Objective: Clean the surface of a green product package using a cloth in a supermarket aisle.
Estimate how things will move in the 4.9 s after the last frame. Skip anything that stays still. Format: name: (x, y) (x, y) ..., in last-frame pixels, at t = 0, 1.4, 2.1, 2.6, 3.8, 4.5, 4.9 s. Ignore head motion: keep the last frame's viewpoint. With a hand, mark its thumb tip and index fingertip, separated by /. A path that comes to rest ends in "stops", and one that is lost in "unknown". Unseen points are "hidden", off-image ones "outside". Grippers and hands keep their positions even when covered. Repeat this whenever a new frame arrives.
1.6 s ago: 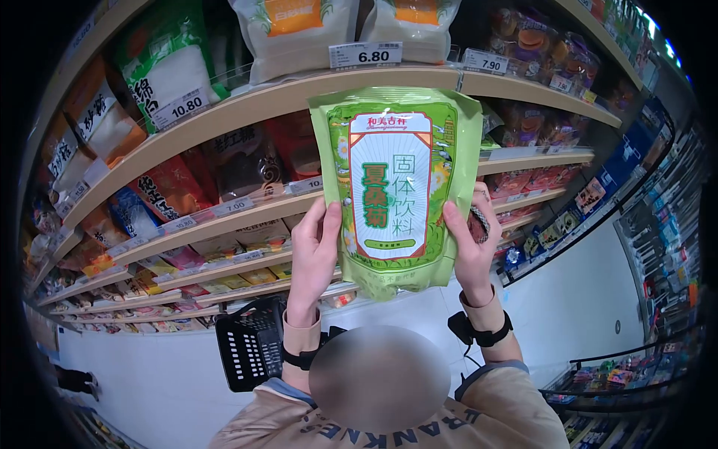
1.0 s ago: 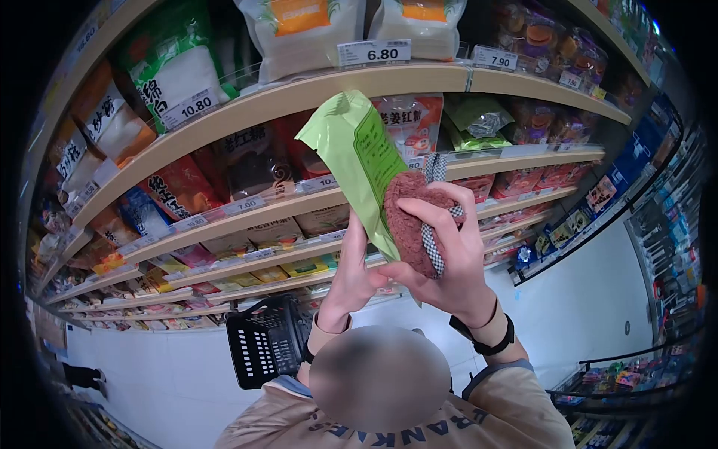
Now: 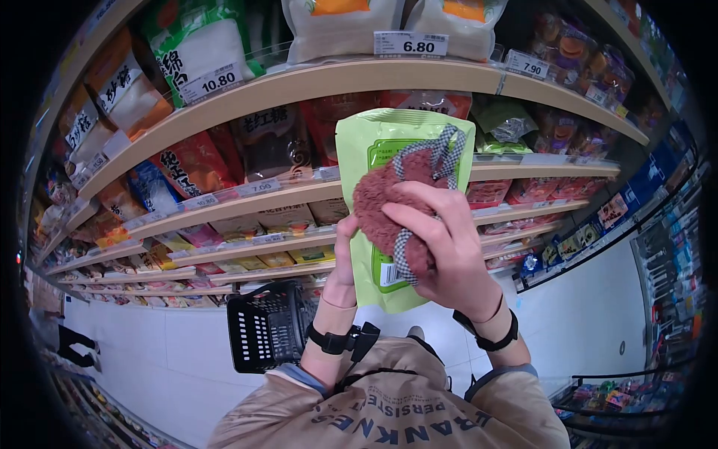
green drink powder pouch: (402, 204) (390, 199) (377, 191) (367, 192) (389, 192) (379, 199) (369, 202)
reddish-brown cloth with checkered trim: (402, 204) (370, 210) (395, 219) (434, 215) (448, 194) (454, 140) (383, 132)
left hand: (341, 215)/(392, 189) (329, 207)/(375, 184) (314, 194)/(375, 173) (310, 190)/(362, 170) (332, 188)/(385, 174) (318, 209)/(381, 190) (326, 214)/(378, 195)
right hand: (411, 253)/(391, 209) (375, 247)/(351, 212) (390, 259)/(379, 222) (434, 249)/(426, 224) (442, 225)/(440, 193) (451, 171)/(446, 139) (399, 168)/(369, 126)

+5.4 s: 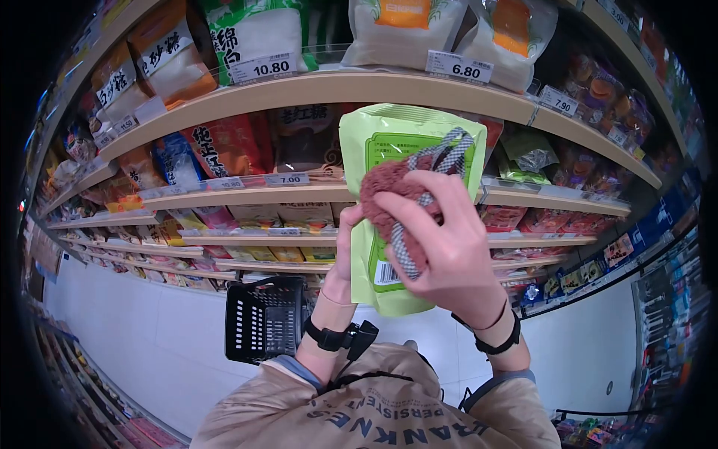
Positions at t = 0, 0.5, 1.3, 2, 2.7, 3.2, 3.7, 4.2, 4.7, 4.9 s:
green drink powder pouch: (408, 204) (391, 199) (393, 195) (444, 186) (466, 189) (478, 200) (468, 195) (466, 199) (468, 202) (468, 193)
reddish-brown cloth with checkered trim: (404, 202) (439, 217) (373, 290) (485, 200) (515, 223) (530, 171) (530, 189) (529, 168) (530, 158) (520, 181)
left hand: (342, 202)/(403, 186) (328, 196)/(387, 182) (334, 195)/(385, 181) (388, 182)/(438, 167) (411, 189)/(457, 171) (428, 203)/(474, 187) (408, 202)/(455, 181) (411, 209)/(455, 184) (436, 209)/(462, 193) (412, 198)/(458, 179)
right hand: (398, 245)/(391, 204) (434, 250)/(433, 223) (387, 327)/(370, 308) (480, 236)/(478, 203) (510, 252)/(511, 230) (511, 200)/(522, 168) (520, 212)/(524, 188) (520, 195)/(524, 167) (521, 186)/(526, 154) (512, 206)/(514, 179)

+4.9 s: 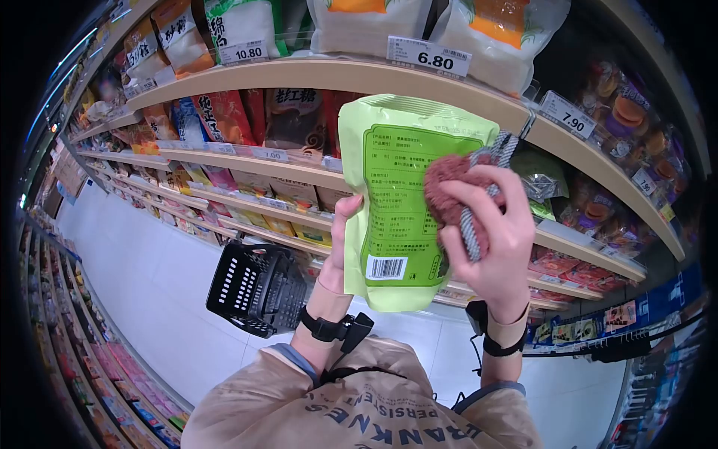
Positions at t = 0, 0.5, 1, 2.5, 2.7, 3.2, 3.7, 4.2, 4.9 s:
green drink powder pouch: (413, 200) (407, 196) (413, 197) (374, 202) (375, 204) (379, 199) (378, 198) (434, 198) (410, 245)
reddish-brown cloth with checkered trim: (463, 196) (427, 254) (371, 291) (572, 82) (564, 74) (554, 72) (575, 91) stops
left hand: (343, 192)/(407, 183) (342, 185)/(395, 175) (346, 186)/(400, 182) (299, 203)/(354, 179) (302, 203)/(358, 178) (302, 201)/(363, 180) (304, 202)/(364, 180) (406, 272)/(386, 166) (388, 283)/(389, 243)
right hand: (453, 226)/(453, 191) (433, 290)/(424, 266) (378, 335)/(364, 312) (581, 94)/(584, 55) (580, 88)/(576, 65) (554, 85)/(555, 67) (553, 119)/(579, 109) (373, 320)/(373, 247) (433, 272)/(444, 235)

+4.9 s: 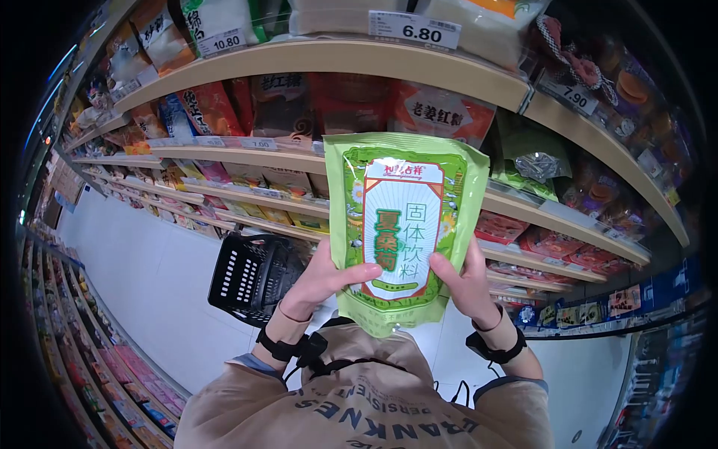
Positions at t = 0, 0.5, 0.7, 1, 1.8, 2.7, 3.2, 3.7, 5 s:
green drink powder pouch: (401, 230) (479, 228) (520, 221) (541, 203) (550, 164) (537, 154) (533, 149) (532, 145) (547, 153)
left hand: (378, 272)/(378, 229) (462, 281)/(463, 221) (490, 303)/(478, 199) (518, 290)/(513, 187) (535, 171)/(517, 131) (530, 136)/(518, 120) (529, 161)/(500, 122) (526, 184)/(500, 138) (543, 183)/(533, 128)
right hand: (426, 258)/(436, 218) (492, 300)/(500, 262) (540, 281)/(538, 252) (574, 244)/(560, 228) (581, 175)/(571, 156) (568, 143)/(565, 149) (566, 156)/(569, 157) (568, 146)/(578, 144) (575, 155)/(576, 153)

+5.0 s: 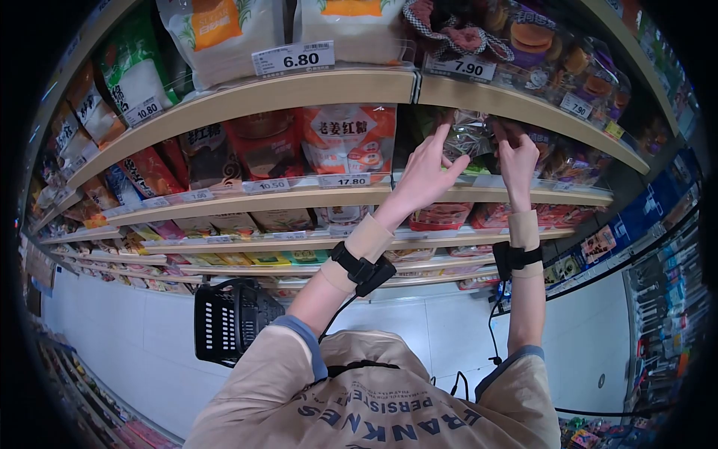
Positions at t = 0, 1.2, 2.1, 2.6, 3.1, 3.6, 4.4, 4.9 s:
left hand: (466, 162)/(445, 113) (421, 218)/(425, 199) (295, 291)/(293, 280) (293, 331)/(293, 319) (297, 317)/(301, 310) (289, 307)/(294, 300) stops
right hand: (497, 126)/(499, 124) (484, 170)/(487, 167) (358, 270)/(361, 261) (357, 272)/(367, 257) (359, 241)/(364, 232) unknown

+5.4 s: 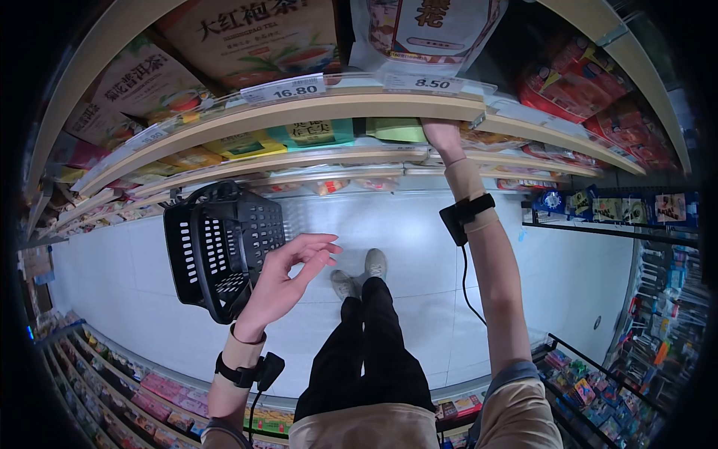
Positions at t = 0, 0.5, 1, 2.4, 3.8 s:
green drink powder pouch: (397, 128) (404, 143) (407, 169) outside hidden
right hand: (415, 103)/(419, 95) (410, 125)/(425, 114) (414, 177)/(434, 161) outside unknown

